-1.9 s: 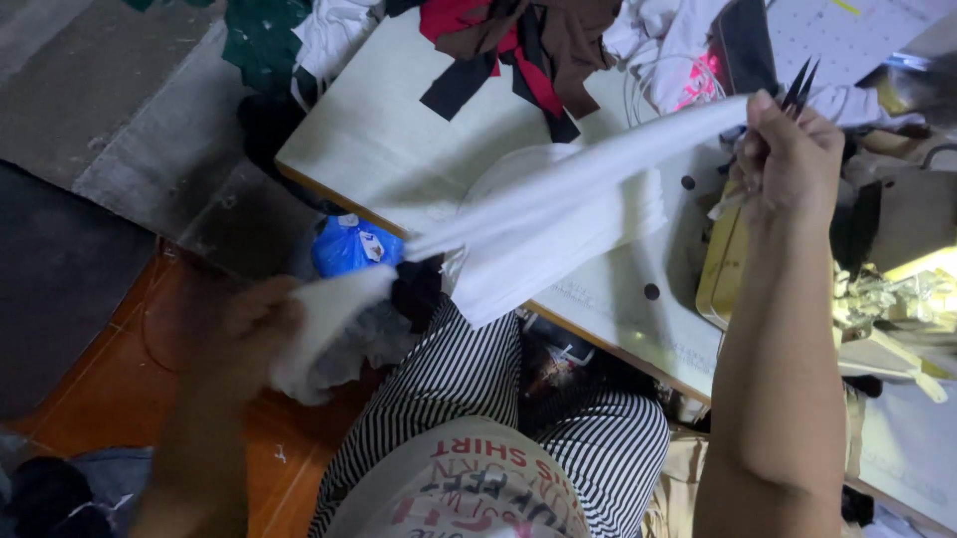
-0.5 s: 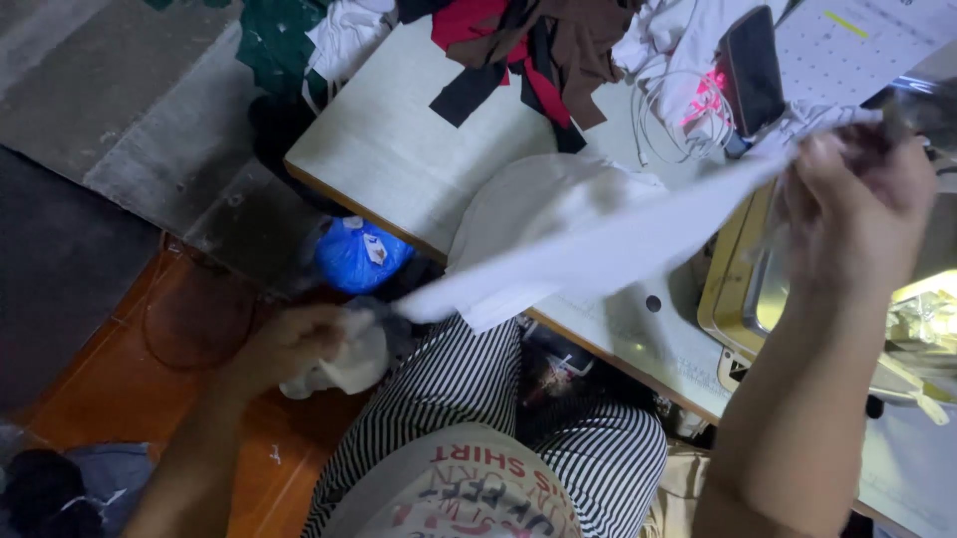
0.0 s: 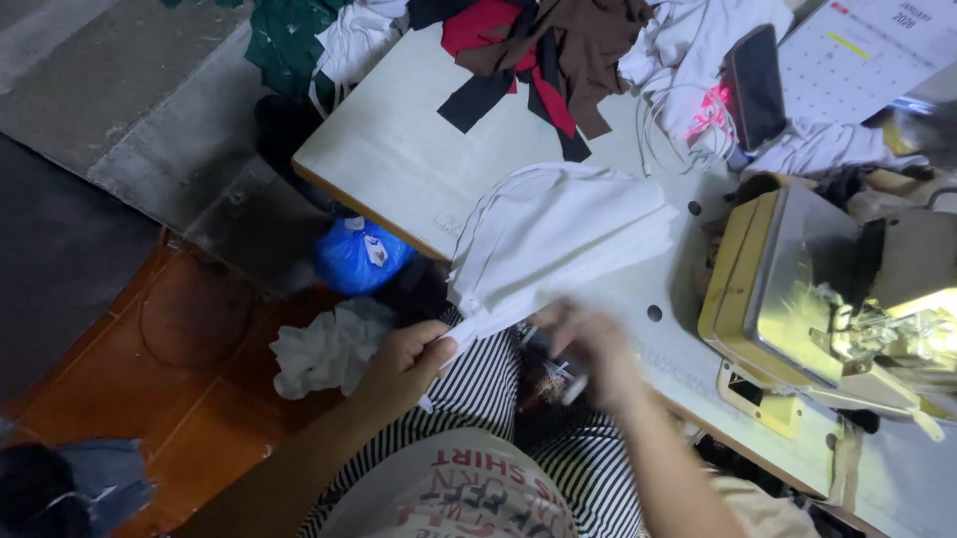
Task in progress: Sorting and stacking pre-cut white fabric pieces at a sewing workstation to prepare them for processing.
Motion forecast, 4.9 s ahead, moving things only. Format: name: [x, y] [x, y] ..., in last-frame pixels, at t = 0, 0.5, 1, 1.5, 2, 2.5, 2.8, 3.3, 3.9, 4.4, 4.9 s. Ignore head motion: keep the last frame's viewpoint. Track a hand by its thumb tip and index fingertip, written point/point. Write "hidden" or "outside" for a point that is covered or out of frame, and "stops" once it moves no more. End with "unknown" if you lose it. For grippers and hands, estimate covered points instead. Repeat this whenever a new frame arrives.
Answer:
thread snips: [650, 276] [506, 349] [914, 116] [681, 257] [514, 358] [687, 237] [802, 156] [498, 352] [638, 264] [753, 192] [502, 349]
white fabric piece: [438, 359] [454, 366] [631, 224] [577, 229] [577, 229] [577, 229] hidden hidden hidden hidden hidden
white fabric piece: hidden hidden [353, 311] [438, 364] [462, 360] [666, 274] [592, 210] [562, 233] [562, 233] hidden hidden
white fabric piece: hidden hidden hidden hidden hidden [357, 322] [394, 314] [434, 362] [522, 339] [571, 244] [562, 245]
left hand: [455, 340]/[456, 364] [463, 347]/[449, 381] [358, 309]/[359, 317] [450, 350]/[440, 375] [455, 365]/[462, 368] [348, 336]/[356, 326] [381, 331]/[382, 320] [429, 372]/[439, 386] [380, 391]/[394, 393] [432, 342]/[444, 350] [437, 355]/[455, 362]
right hand: [577, 311]/[567, 328] [484, 350]/[484, 340] [846, 125]/[855, 141] [629, 292]/[621, 299] [501, 343]/[484, 356] [925, 238]/[950, 244] [773, 173]/[771, 167] [495, 340]/[471, 350] [680, 305]/[669, 307] [723, 195]/[726, 202] [495, 324]/[473, 341]

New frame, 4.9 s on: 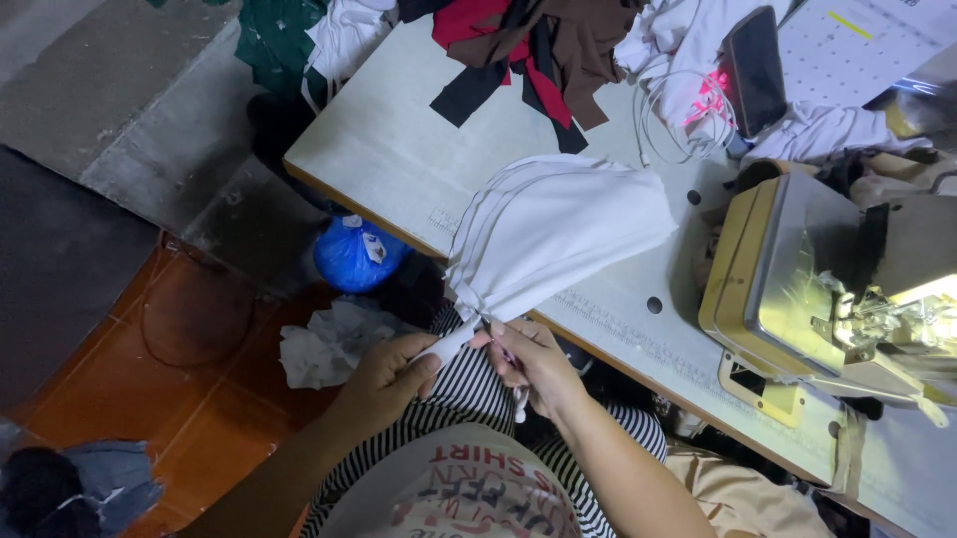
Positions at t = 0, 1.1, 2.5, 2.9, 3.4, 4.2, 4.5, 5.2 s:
thread snips: [502, 345] [756, 180] [825, 130] [676, 233] [508, 349] [500, 348] [497, 348] [839, 187]
white fabric piece: [444, 351] [575, 231] [587, 259] hidden hidden hidden hidden hidden
white fabric piece: hidden [429, 359] [589, 201] [570, 243] [570, 243] hidden hidden hidden
white fabric piece: hidden hidden [390, 333] [444, 355] [458, 383] [567, 237] stops
white fabric piece: hidden hidden hidden hidden hidden [427, 359] [432, 361] [577, 289]
left hand: [437, 353]/[455, 360] [433, 358]/[440, 368] [386, 321]/[396, 298] [438, 348]/[440, 338] [454, 372]/[455, 357] [430, 356]/[445, 353] [429, 360]/[442, 358] [350, 371]/[365, 366]
right hand: [494, 320]/[473, 338] [723, 188]/[732, 199] [775, 141]/[772, 149] [522, 353]/[513, 376] [492, 357]/[483, 336] [661, 244]/[659, 262] [495, 337]/[470, 350] [746, 209]/[742, 215]

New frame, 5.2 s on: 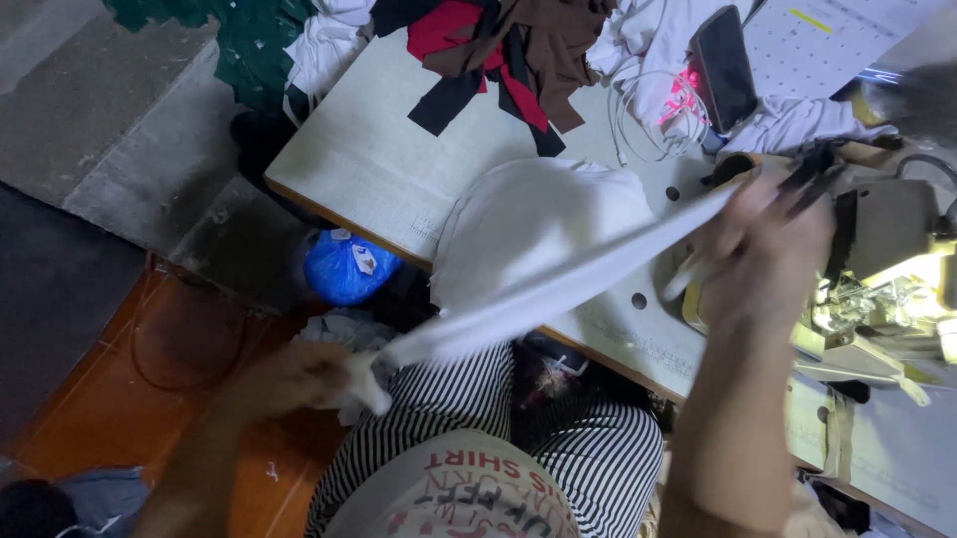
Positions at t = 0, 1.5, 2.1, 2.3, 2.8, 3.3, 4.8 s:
thread snips: [808, 176] [876, 203] [568, 330] [492, 361] [471, 346] [793, 98] [883, 166]
white fabric piece: [561, 288] [542, 224] hidden hidden hidden hidden hidden
white fabric piece: [363, 381] [614, 282] [544, 244] [544, 244] [544, 244] [544, 244] hidden
white fabric piece: hidden [357, 359] [418, 356] [422, 361] [430, 387] [564, 203] [539, 218]
white fabric piece: hidden hidden hidden hidden hidden [332, 318] [629, 266]
left hand: [344, 381]/[360, 376] [347, 375]/[360, 362] [415, 356]/[435, 352] [415, 370]/[429, 372] [420, 396]/[438, 395] [325, 335]/[336, 337] [288, 348]/[298, 326]
right hand: [722, 202]/[718, 208] [765, 229]/[769, 252] [627, 250]/[617, 263] [492, 347]/[470, 361] [476, 352]/[460, 362] [732, 119]/[743, 116] [864, 162]/[844, 180]

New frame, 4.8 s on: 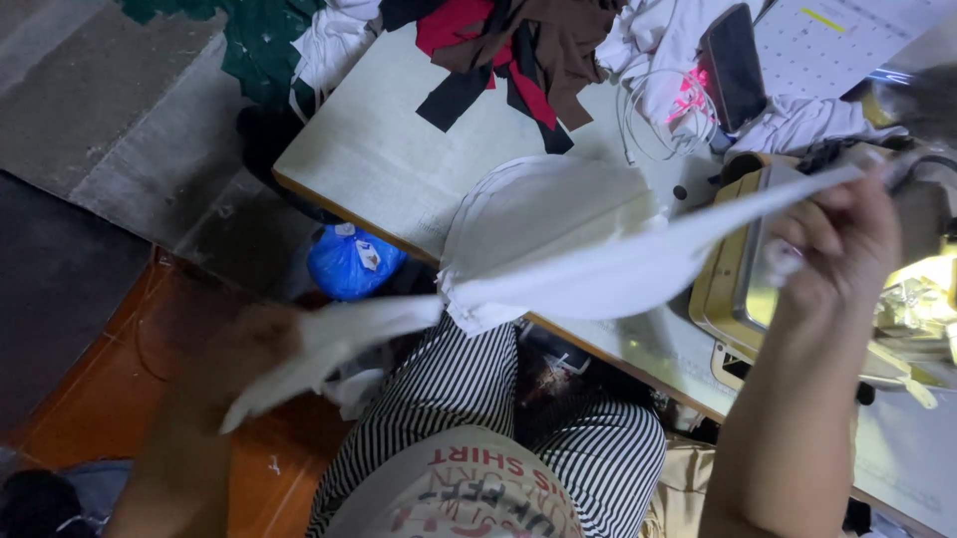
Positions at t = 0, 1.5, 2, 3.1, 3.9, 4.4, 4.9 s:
thread snips: [894, 169] hidden hidden [896, 152] [486, 353] [479, 351] [471, 350]
white fabric piece: [636, 266] [544, 227] hidden hidden hidden hidden hidden
white fabric piece: [326, 341] [477, 355] [517, 227] [517, 227] hidden hidden hidden
white fabric piece: hidden hidden [420, 350] [626, 252] [547, 246] stops
white fabric piece: hidden hidden hidden [340, 324] [439, 347] [373, 415] [427, 350]
left hand: [293, 344]/[302, 322] [390, 412]/[406, 402] [424, 339]/[440, 341] [332, 344]/[350, 332] [436, 339]/[433, 373] [411, 362]/[420, 401] [427, 349]/[438, 308]
right hand: [875, 165]/[854, 182] [594, 293]/[585, 293] [691, 212]/[690, 205] [825, 174]/[869, 153] [480, 333]/[460, 353] [611, 281]/[611, 297] [424, 361]/[437, 353]

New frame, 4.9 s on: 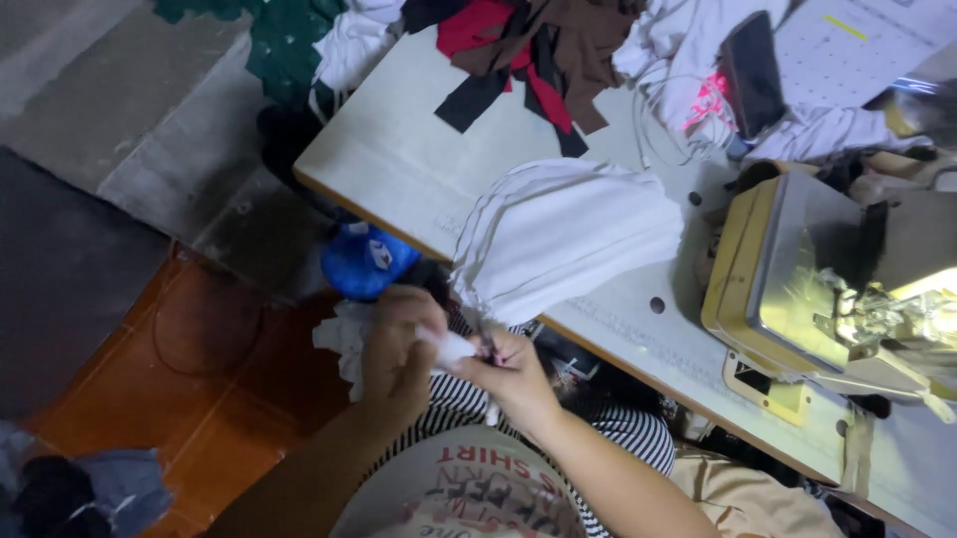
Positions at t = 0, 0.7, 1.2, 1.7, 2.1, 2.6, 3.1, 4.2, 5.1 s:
thread snips: [487, 350] [774, 123] [636, 243] [507, 354] [900, 129] [668, 259] [508, 348] hidden [917, 143]
white fabric piece: [446, 348] [592, 189] [570, 242] [570, 242] [570, 242] hidden hidden hidden hidden
white fabric piece: hidden [374, 306] [448, 361] [459, 382] [642, 245] [577, 250] [577, 250] hidden hidden
white fabric piece: hidden hidden hidden hidden [345, 340] [435, 360] [442, 364] [569, 226] [569, 226]
white fabric piece: hidden hidden hidden hidden hidden hidden hidden [443, 369] [655, 268]
left hand: [447, 347]/[457, 307] [371, 317]/[379, 326] [444, 366]/[464, 366] [452, 387]/[463, 388] [326, 331]/[337, 324] [441, 361]/[444, 370] [430, 372]/[450, 352] [449, 354]/[466, 350] [346, 356]/[359, 341]
right hand: [442, 359]/[454, 352] [720, 129]/[741, 154] [529, 356]/[531, 376] [498, 366]/[487, 346] [844, 146]/[853, 156] [624, 285]/[617, 296] [503, 326]/[483, 348] [561, 319]/[541, 318] [843, 155]/[871, 172]

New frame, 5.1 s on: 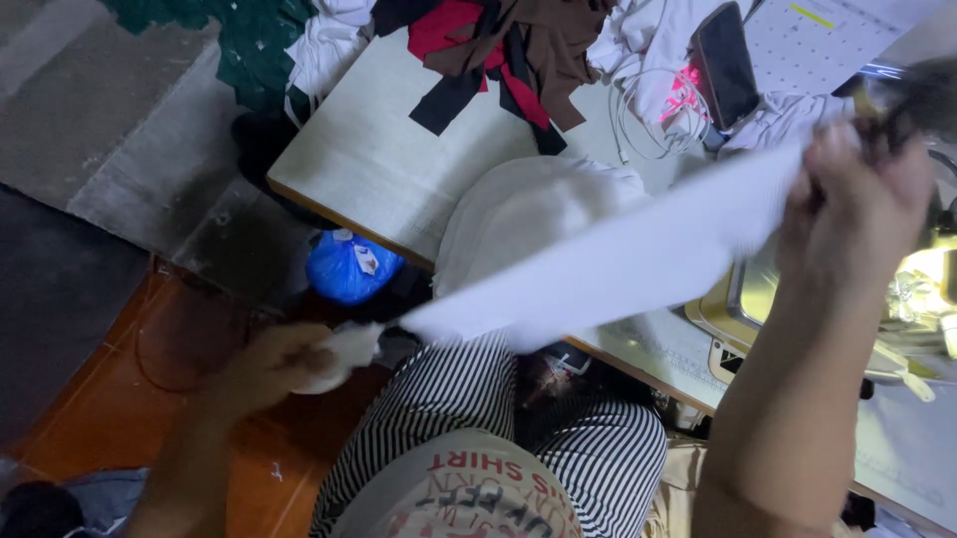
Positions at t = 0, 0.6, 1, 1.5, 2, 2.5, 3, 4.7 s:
thread snips: [882, 127] [618, 278] [497, 347] [878, 147] [647, 271] [488, 357] [860, 121] [863, 109]
white fabric piece: [636, 262] [555, 246] [555, 246] [555, 246] hidden hidden hidden hidden
white fabric piece: [336, 359] [422, 363] [430, 369] [612, 262] [547, 242] [547, 242] [547, 242] hidden
white fabric piece: hidden hidden hidden [321, 373] [424, 370] [424, 376] [622, 248] [521, 202]
white fabric piece: hidden hidden hidden hidden hidden hidden [339, 365] [610, 253]
left hand: [331, 364]/[345, 348] [425, 361]/[442, 359] [426, 373]/[441, 368] [314, 355]/[323, 353] [424, 351]/[441, 354] [424, 368]/[437, 372] [326, 353]/[343, 336] [306, 352]/[308, 354]
right hand: [813, 142]/[839, 158] [542, 318]/[523, 339] [493, 333]/[474, 348] [801, 160]/[814, 162] [636, 251]/[628, 261] [477, 339]/[464, 364] [795, 133]/[795, 164] [800, 126]/[809, 136]

